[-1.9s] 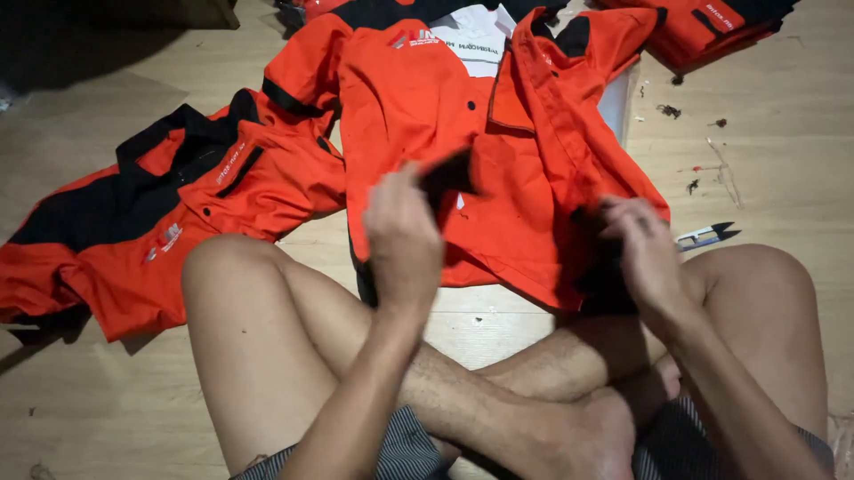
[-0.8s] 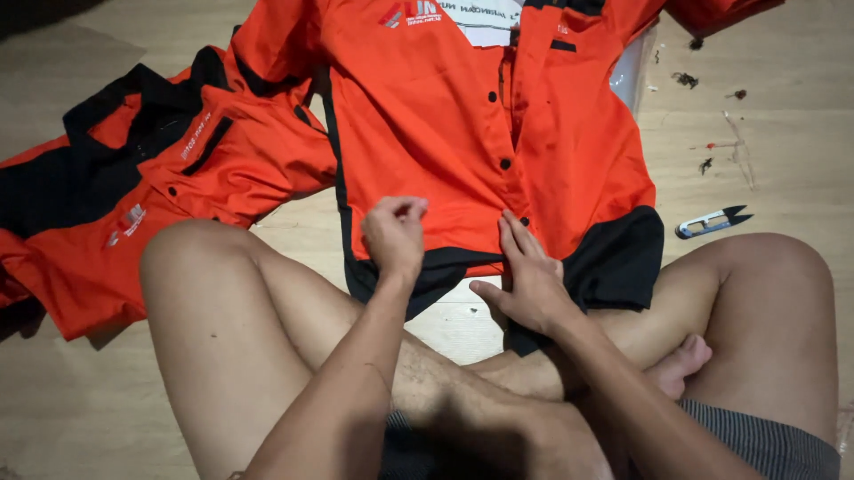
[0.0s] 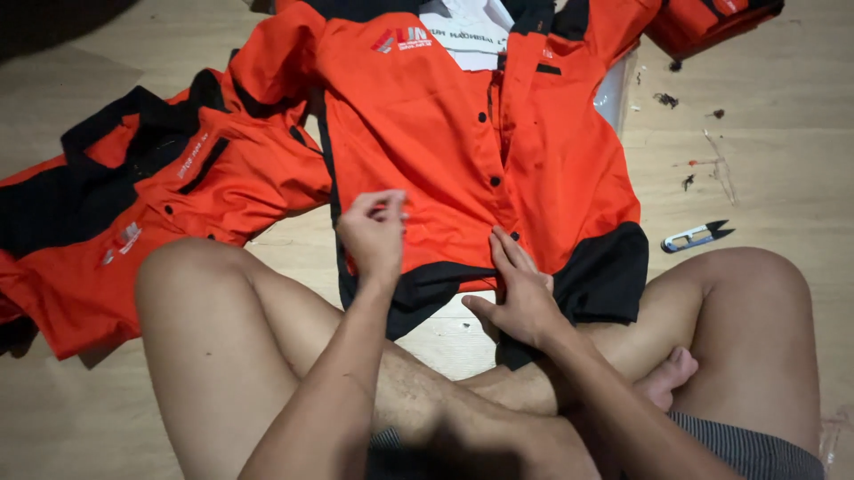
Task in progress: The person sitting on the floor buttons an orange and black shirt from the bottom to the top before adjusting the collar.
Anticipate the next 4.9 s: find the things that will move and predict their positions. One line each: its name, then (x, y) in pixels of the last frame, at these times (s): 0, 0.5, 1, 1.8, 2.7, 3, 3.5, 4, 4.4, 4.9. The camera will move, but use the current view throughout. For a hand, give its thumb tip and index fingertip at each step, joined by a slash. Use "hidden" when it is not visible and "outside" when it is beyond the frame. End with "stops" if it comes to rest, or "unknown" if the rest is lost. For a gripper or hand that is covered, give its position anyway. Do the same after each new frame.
orange and black button-up shirt: (487, 157) (484, 182) (473, 192) (477, 207) (477, 209) (473, 222) (469, 216) (468, 239) (469, 212) (463, 207)
left hand: (402, 198)/(400, 193) (322, 211)/(297, 199) (442, 322)/(458, 312) (426, 304)/(428, 302) (471, 315)/(475, 304) (473, 291)/(465, 283) (463, 314)/(426, 289) (347, 261)/(344, 236) (370, 255)/(379, 246) (364, 263)/(362, 257)
right hand: (463, 301)/(491, 237) (485, 305)/(493, 260) (539, 315)/(551, 297) (513, 280)/(505, 267) (566, 249)/(553, 269) (565, 268)/(558, 289) (489, 315)/(529, 287) (557, 344)/(540, 323) (486, 277)/(492, 251) (446, 254)/(450, 256)

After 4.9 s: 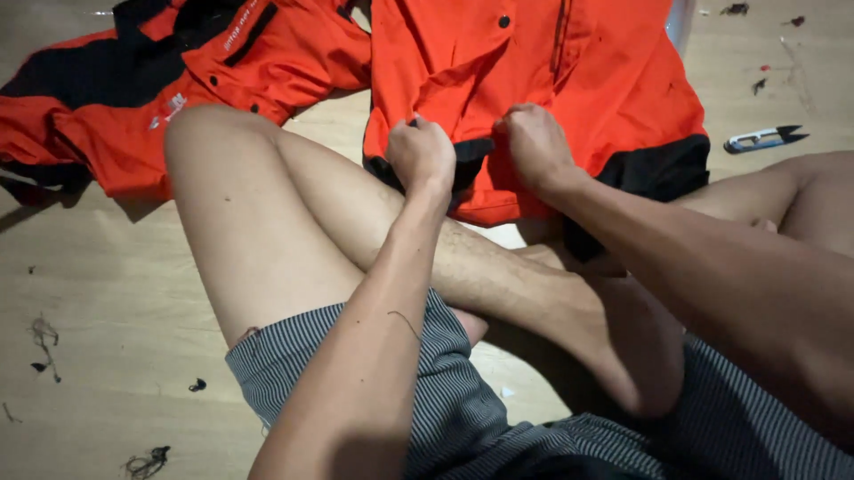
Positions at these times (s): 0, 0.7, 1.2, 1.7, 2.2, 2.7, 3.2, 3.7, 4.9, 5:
orange and black button-up shirt: (523, 67) (528, 65) (526, 61) (526, 71) (533, 72) (531, 69) (535, 67) (535, 70) (538, 67) (543, 69)
left hand: (415, 119)/(411, 123) (401, 106)/(394, 109) (391, 102)/(386, 103) (448, 115)/(438, 110) (504, 167)/(498, 161) (497, 166)/(496, 146) (499, 165)/(493, 154) (499, 163)/(492, 145) (480, 99)/(498, 102) (528, 166)/(519, 168)
right hand: (497, 128)/(500, 136) (554, 112)/(560, 83) (516, 116)/(512, 99) (693, 85)/(684, 74) (693, 115)/(675, 104) (644, 133)/(655, 120) (703, 97)/(699, 91) (771, 125)/(796, 62) (589, 174)/(580, 184) (586, 170)/(581, 162)

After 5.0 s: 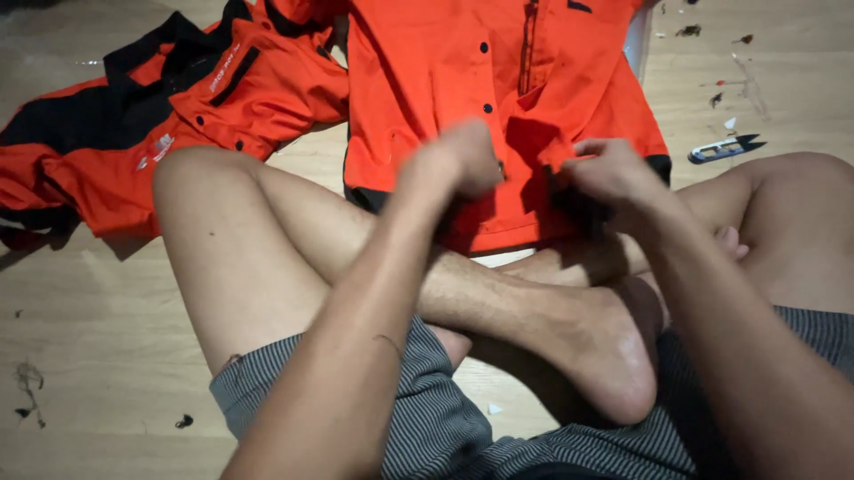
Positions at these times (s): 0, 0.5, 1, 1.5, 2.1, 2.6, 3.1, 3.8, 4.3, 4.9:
left hand: (493, 178)/(486, 181) (496, 213)/(491, 202) (467, 214)/(470, 202) (480, 181)/(479, 185) (480, 180)/(482, 180) (489, 180)/(488, 176) (490, 177)/(491, 172) (488, 183)/(494, 173) (487, 177)/(491, 173) (485, 173)/(487, 169)
right hand: (549, 178)/(545, 172) (531, 210)/(523, 176) (515, 226)/(504, 176) (488, 192)/(514, 176) (499, 176)/(505, 176) (504, 185)/(501, 175) (500, 181)/(502, 169) (499, 179)/(498, 175) (502, 173)/(497, 171) (496, 177)/(502, 168)

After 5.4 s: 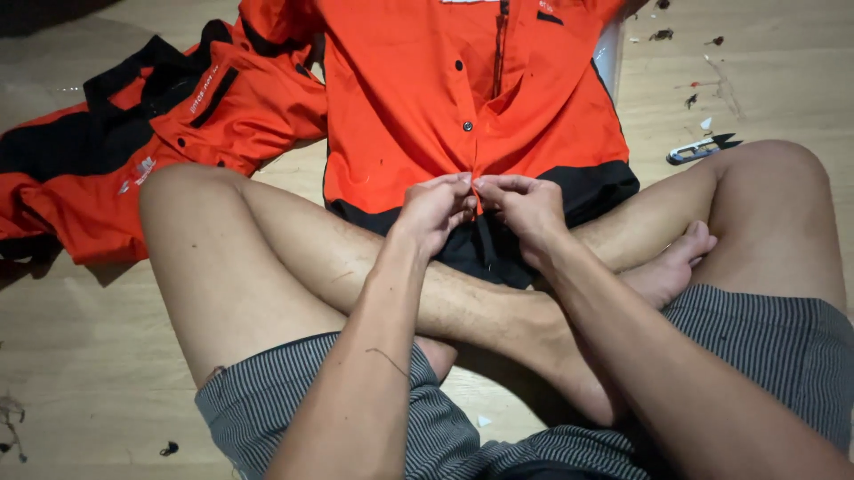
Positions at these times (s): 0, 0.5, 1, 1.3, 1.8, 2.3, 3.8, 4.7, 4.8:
orange and black button-up shirt: (474, 103) (473, 103) (472, 102) (473, 103) (473, 102) (473, 102) (471, 105) (464, 134) (463, 130)
left hand: (469, 177)/(471, 175) (476, 180)/(468, 178) (472, 178)/(467, 170) (468, 173)/(463, 165) (473, 181)/(473, 173) (469, 186)/(473, 177) (472, 181)/(470, 176) (406, 252)/(398, 227) (419, 227)/(415, 208)
right hand: (479, 186)/(482, 179) (472, 193)/(474, 188) (471, 185)/(477, 180) (471, 182)/(475, 178) (479, 186)/(481, 180) (480, 189)/(480, 182) (479, 180)/(480, 176) (498, 206)/(528, 202) (500, 169)/(533, 169)

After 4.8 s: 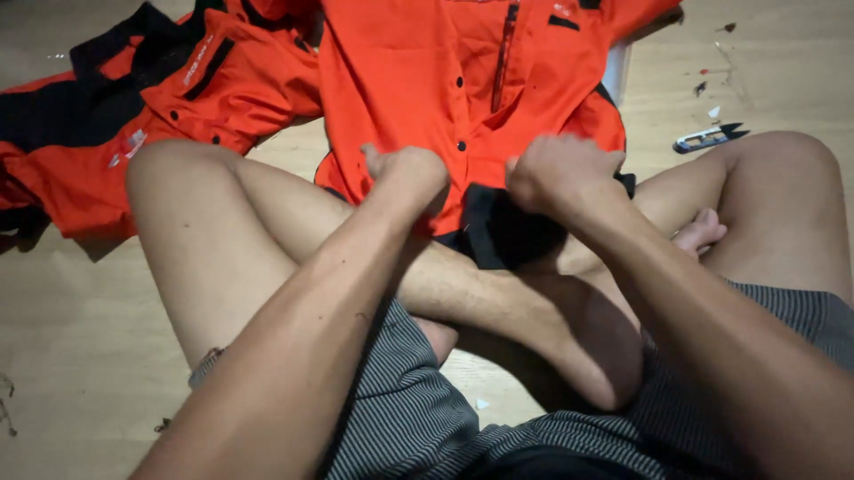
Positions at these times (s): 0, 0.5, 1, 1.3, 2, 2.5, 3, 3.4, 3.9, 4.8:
orange and black button-up shirt: (471, 116) (478, 136) stops
left hand: (423, 215)/(418, 196) (455, 235)/(459, 209) (354, 171)/(358, 161) (377, 178)/(366, 175) (354, 136)/(346, 155) (449, 237)/(460, 159) (457, 218)/(467, 176) (461, 168)/(469, 171) (472, 177)/(475, 178) (474, 179)/(479, 175)
right hand: (507, 158)/(540, 159) (487, 240)/(509, 217) (497, 185)/(502, 166) (500, 182)/(501, 165) (504, 181)/(504, 168) (482, 199)/(514, 183) (496, 186)/(500, 185) (492, 182)/(495, 173) (491, 181)/(493, 174) (483, 182)/(485, 179)

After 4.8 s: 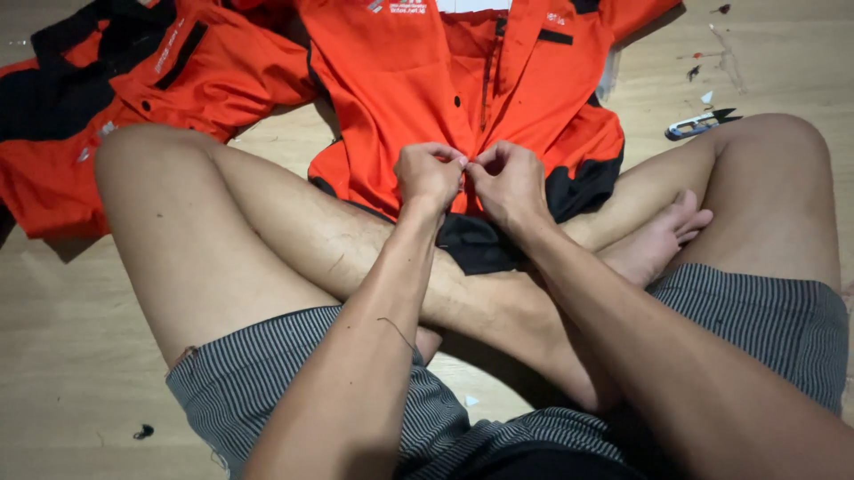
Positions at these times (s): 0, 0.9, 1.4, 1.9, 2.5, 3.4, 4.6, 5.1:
orange and black button-up shirt: (468, 119) (473, 109) (470, 109) (474, 113) (474, 110) (476, 107) (475, 135) (473, 134)
left hand: (460, 165)/(465, 160) (471, 145)/(474, 136) (471, 150)/(470, 141) (472, 148)/(472, 149) (478, 135)/(482, 137) (487, 136)/(491, 134) (455, 149)/(450, 154) (464, 139)/(464, 138)
right hand: (468, 167)/(470, 165) (477, 149)/(483, 144) (482, 147)/(484, 143) (478, 158)/(484, 152) (479, 150)/(480, 152) (488, 137)/(481, 137) (497, 161)/(499, 155) (487, 143)/(489, 134)

